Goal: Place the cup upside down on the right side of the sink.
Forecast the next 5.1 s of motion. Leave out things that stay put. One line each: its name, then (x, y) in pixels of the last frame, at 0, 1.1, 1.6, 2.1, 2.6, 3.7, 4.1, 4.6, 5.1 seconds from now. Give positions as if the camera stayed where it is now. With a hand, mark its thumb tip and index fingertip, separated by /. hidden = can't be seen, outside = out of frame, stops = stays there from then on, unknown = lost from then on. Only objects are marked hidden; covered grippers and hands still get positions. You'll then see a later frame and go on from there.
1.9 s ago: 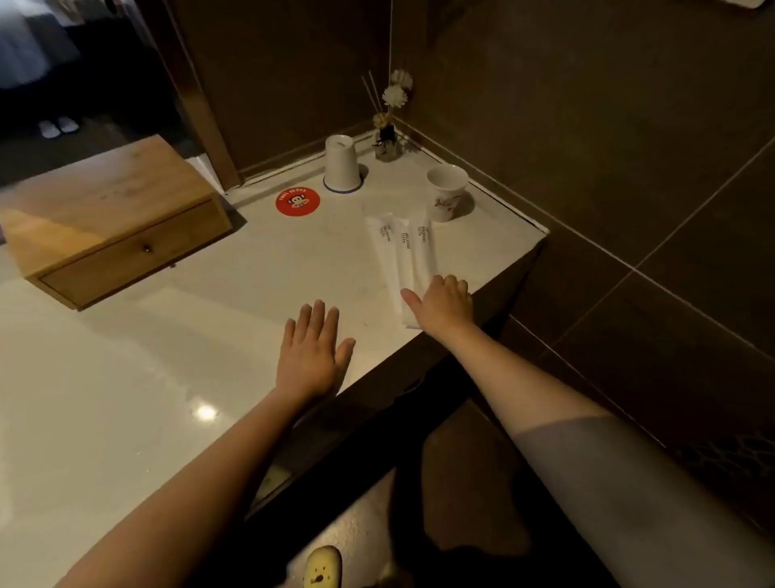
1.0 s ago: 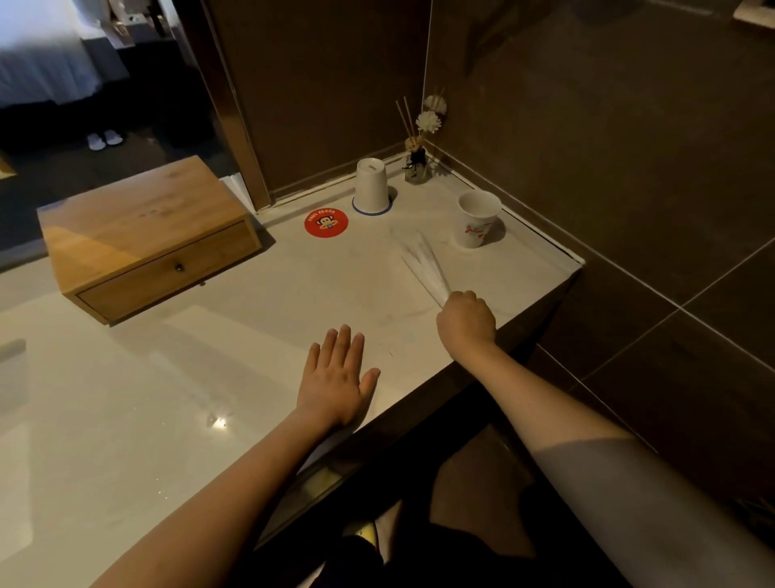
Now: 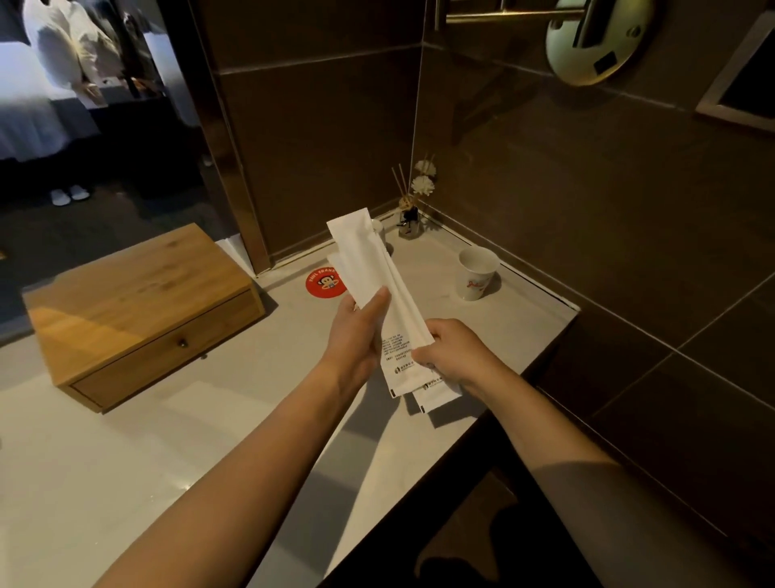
white cup with red print: (476, 273) (477, 269) (446, 268) (381, 261) (343, 259) (324, 265) stops
white toothbrush packet: (381, 303) (367, 292) (366, 285) (309, 293) (273, 312) (267, 333) (271, 332) (268, 330) (268, 337)
left hand: (386, 291)/(381, 281) (374, 280)/(367, 279) (374, 274)/(364, 272) (316, 279)/(306, 277) (277, 298)/(266, 296) (267, 316)/(257, 319) (271, 315)/(261, 318) (268, 314)/(258, 316) (262, 323)/(252, 323)
right hand: (415, 354)/(405, 336) (453, 290)/(480, 273) (431, 278)/(448, 262) (380, 263)/(385, 254) (341, 256)/(349, 233) (316, 280)/(327, 253) (315, 277)/(329, 252) (318, 279)/(331, 254) (311, 320)/(309, 327)

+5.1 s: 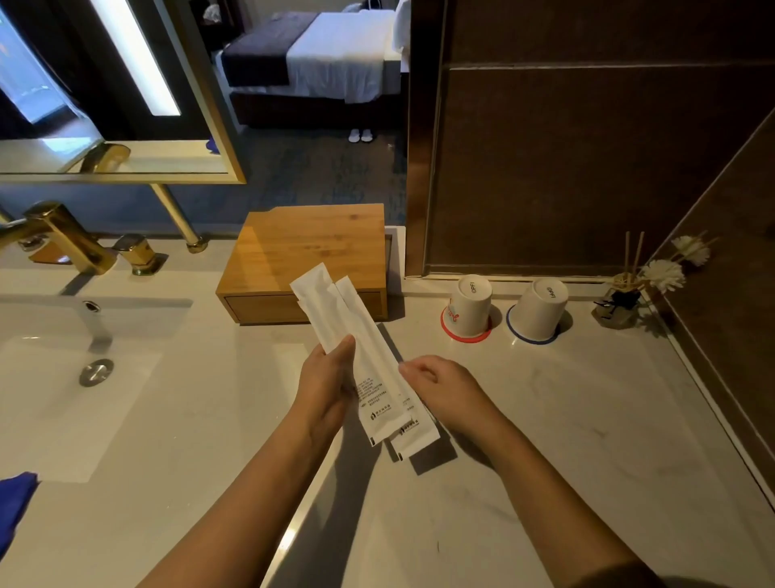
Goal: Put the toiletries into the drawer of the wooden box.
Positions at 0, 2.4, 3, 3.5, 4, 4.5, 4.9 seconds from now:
white toothbrush packet: hidden hidden hidden hidden (213, 361) (246, 385) (268, 367)
white toothbrush packet: hidden (190, 343) (155, 327) (146, 339) (206, 355) (235, 384) (232, 376)
white toothbrush packet: (354, 354) (154, 344) (110, 326) (106, 341) (171, 349) (209, 372) (209, 377)
wooden drawer with knob: (297, 308) (309, 332) (306, 342) (306, 364) (304, 384) stops
left hand: (356, 337)/(351, 330) (167, 334)/(187, 327) (137, 310)/(136, 310) (130, 322)/(125, 321) (194, 334)/(191, 326) (223, 357)/(227, 348) (222, 363)/(228, 350)
right hand: (398, 366)/(399, 367) (313, 331)/(313, 324) (310, 363)/(309, 356) (310, 414)/(304, 406) (305, 444)/(300, 436) (258, 369)/(263, 364) (275, 355)/(273, 355)

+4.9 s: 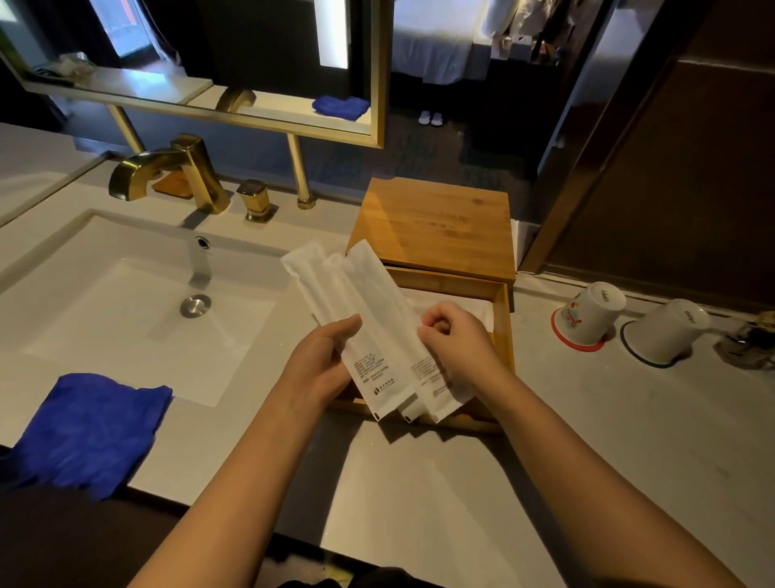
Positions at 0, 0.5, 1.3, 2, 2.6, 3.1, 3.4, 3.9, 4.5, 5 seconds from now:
white toothbrush packet: (408, 336) (430, 320) (425, 301) (430, 325) (425, 327) (427, 328) (426, 330) hidden hidden (424, 327)
white toothbrush packet: (369, 337) (339, 322) (342, 323) (346, 324) (348, 326) (355, 330) (354, 331) (388, 322) (389, 318) (419, 320)
white toothbrush packet: (349, 333) (305, 320) (309, 321) (313, 322) (316, 322) (324, 322) (321, 323) (353, 313) (346, 312) (330, 320)
left hand: (369, 323)/(363, 311) (325, 308)/(322, 299) (326, 308)/(325, 299) (332, 309)/(330, 300) (334, 310)/(332, 302) (341, 310)/(341, 301) (340, 313)/(340, 306) (367, 303)/(369, 293) (368, 305)/(363, 293) (350, 311)/(347, 293)
right hand: (418, 325)/(418, 325) (450, 302)/(440, 301) (435, 325)/(439, 319) (426, 317)/(422, 301) (430, 323)/(426, 301) (423, 364)/(414, 331) (428, 359)/(417, 335) (399, 322)/(397, 327) (397, 317)/(393, 332) (412, 335)/(416, 307)

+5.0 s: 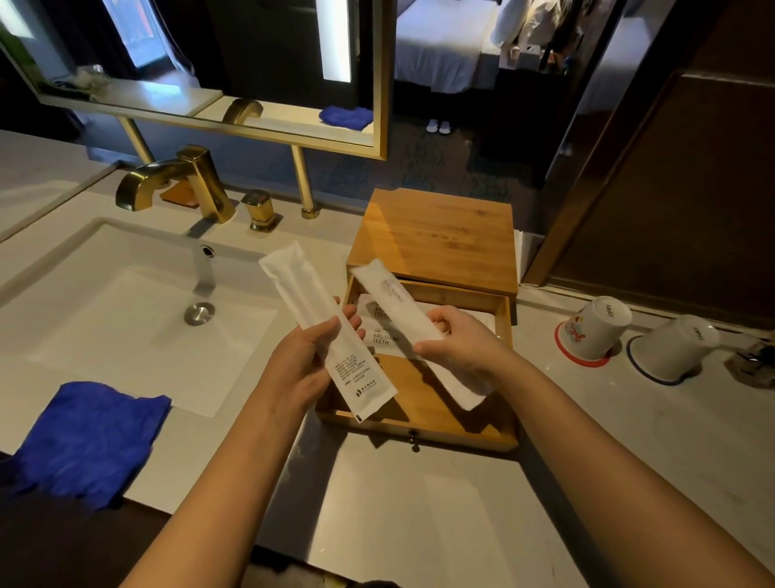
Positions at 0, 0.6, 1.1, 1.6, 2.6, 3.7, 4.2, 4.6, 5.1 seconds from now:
white toothbrush packet: (418, 333) (423, 371) stops
white toothbrush packet: (328, 332) (301, 333) (312, 336) (336, 330) (416, 327) (416, 402) (416, 404) (407, 397) (407, 397)
left hand: (348, 324)/(346, 306) (320, 323)/(317, 302) (331, 326)/(329, 305) (344, 314)/(351, 305) (330, 318)/(319, 295) (347, 328)/(350, 329) (350, 321)/(347, 324) (344, 313)/(342, 330) (382, 255)/(386, 228)
right hand: (411, 349)/(415, 320) (422, 352)/(413, 351) (422, 353)/(413, 345) (381, 341)/(379, 341) (441, 334)/(437, 325) (442, 383)/(437, 383) (438, 384)/(435, 385) (413, 406)/(422, 404) (407, 414)/(407, 412)

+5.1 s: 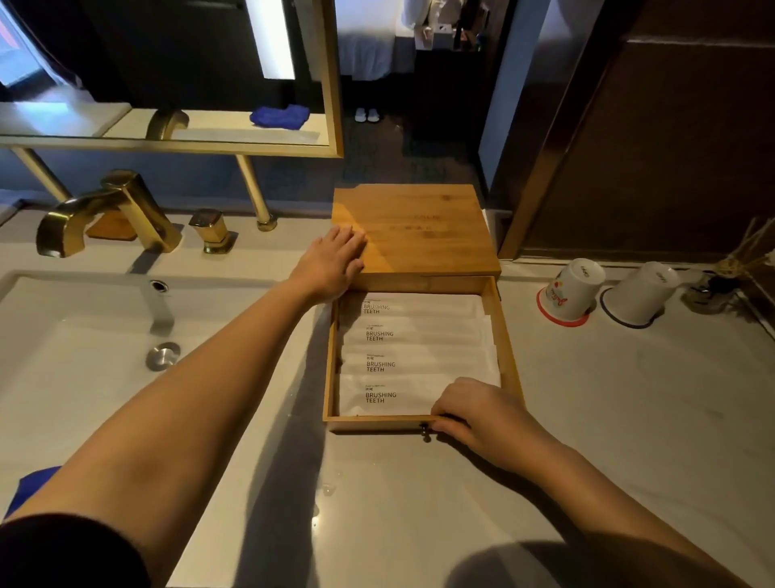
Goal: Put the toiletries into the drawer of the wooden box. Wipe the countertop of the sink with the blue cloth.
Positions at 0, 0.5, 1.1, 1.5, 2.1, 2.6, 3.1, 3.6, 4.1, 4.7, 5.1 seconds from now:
wooden drawer with knob: (421, 365) (424, 341) (419, 313) (418, 309) (419, 291) stops
blue cloth: (30, 487) (30, 487) (30, 487) (30, 487) (30, 487) (30, 487) (30, 487) (65, 563) outside outside outside
left hand: (363, 257)/(360, 228) (364, 260)/(358, 231) (364, 260)/(358, 231) (363, 259)/(357, 231) (364, 261)/(357, 232) (366, 259)/(360, 233) (347, 313)/(342, 279) (131, 506)/(85, 481) (142, 539)/(117, 516) (237, 500)/(246, 474) (379, 467)/(388, 428)
right hand: (429, 414)/(425, 411) (433, 372)/(434, 371) (427, 310)/(434, 304) (423, 318)/(415, 333) (413, 287)/(411, 300) (411, 284)/(419, 298) (388, 343)/(410, 328) (376, 546)/(380, 483) (379, 545)/(381, 485) (349, 531)/(344, 483) (390, 463)/(387, 431)

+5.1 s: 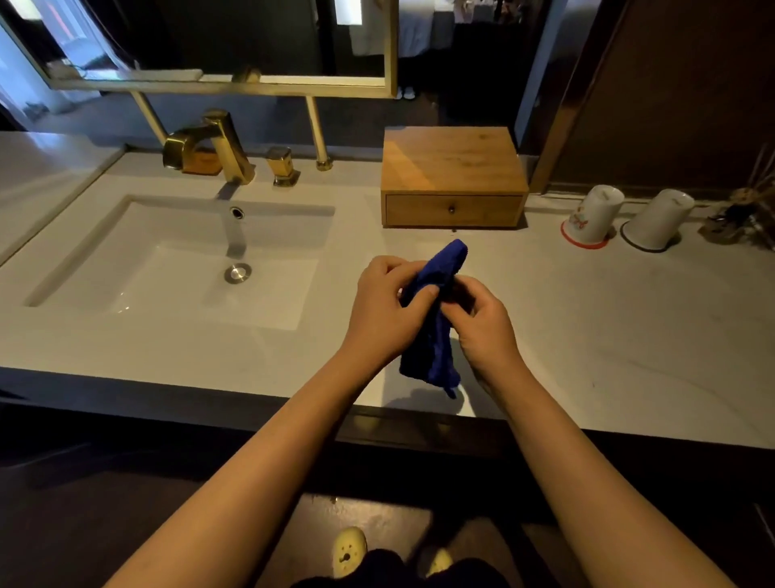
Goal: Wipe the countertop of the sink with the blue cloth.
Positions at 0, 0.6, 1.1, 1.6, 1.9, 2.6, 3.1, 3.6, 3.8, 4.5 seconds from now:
blue cloth: (432, 318) (452, 336) (461, 346) (454, 332) (441, 312) (366, 262) (347, 274) (410, 285) (436, 294) (371, 327)
left hand: (432, 280)/(438, 259) (299, 318)/(297, 297) (297, 325)/(285, 312) (298, 325)/(285, 310) (298, 325)/(285, 309) (299, 324)/(287, 310) (300, 326)/(281, 301) (275, 333)/(247, 313) (273, 335)/(247, 312) (252, 337)/(245, 303)
right hand: (437, 293)/(435, 271) (475, 315)/(471, 314) (437, 335)/(442, 307) (443, 315)/(457, 292) (433, 294)/(456, 281) (352, 256)/(359, 231) (322, 277)/(311, 259) (390, 281)/(378, 264) (417, 289)/(407, 269) (364, 310)/(395, 299)

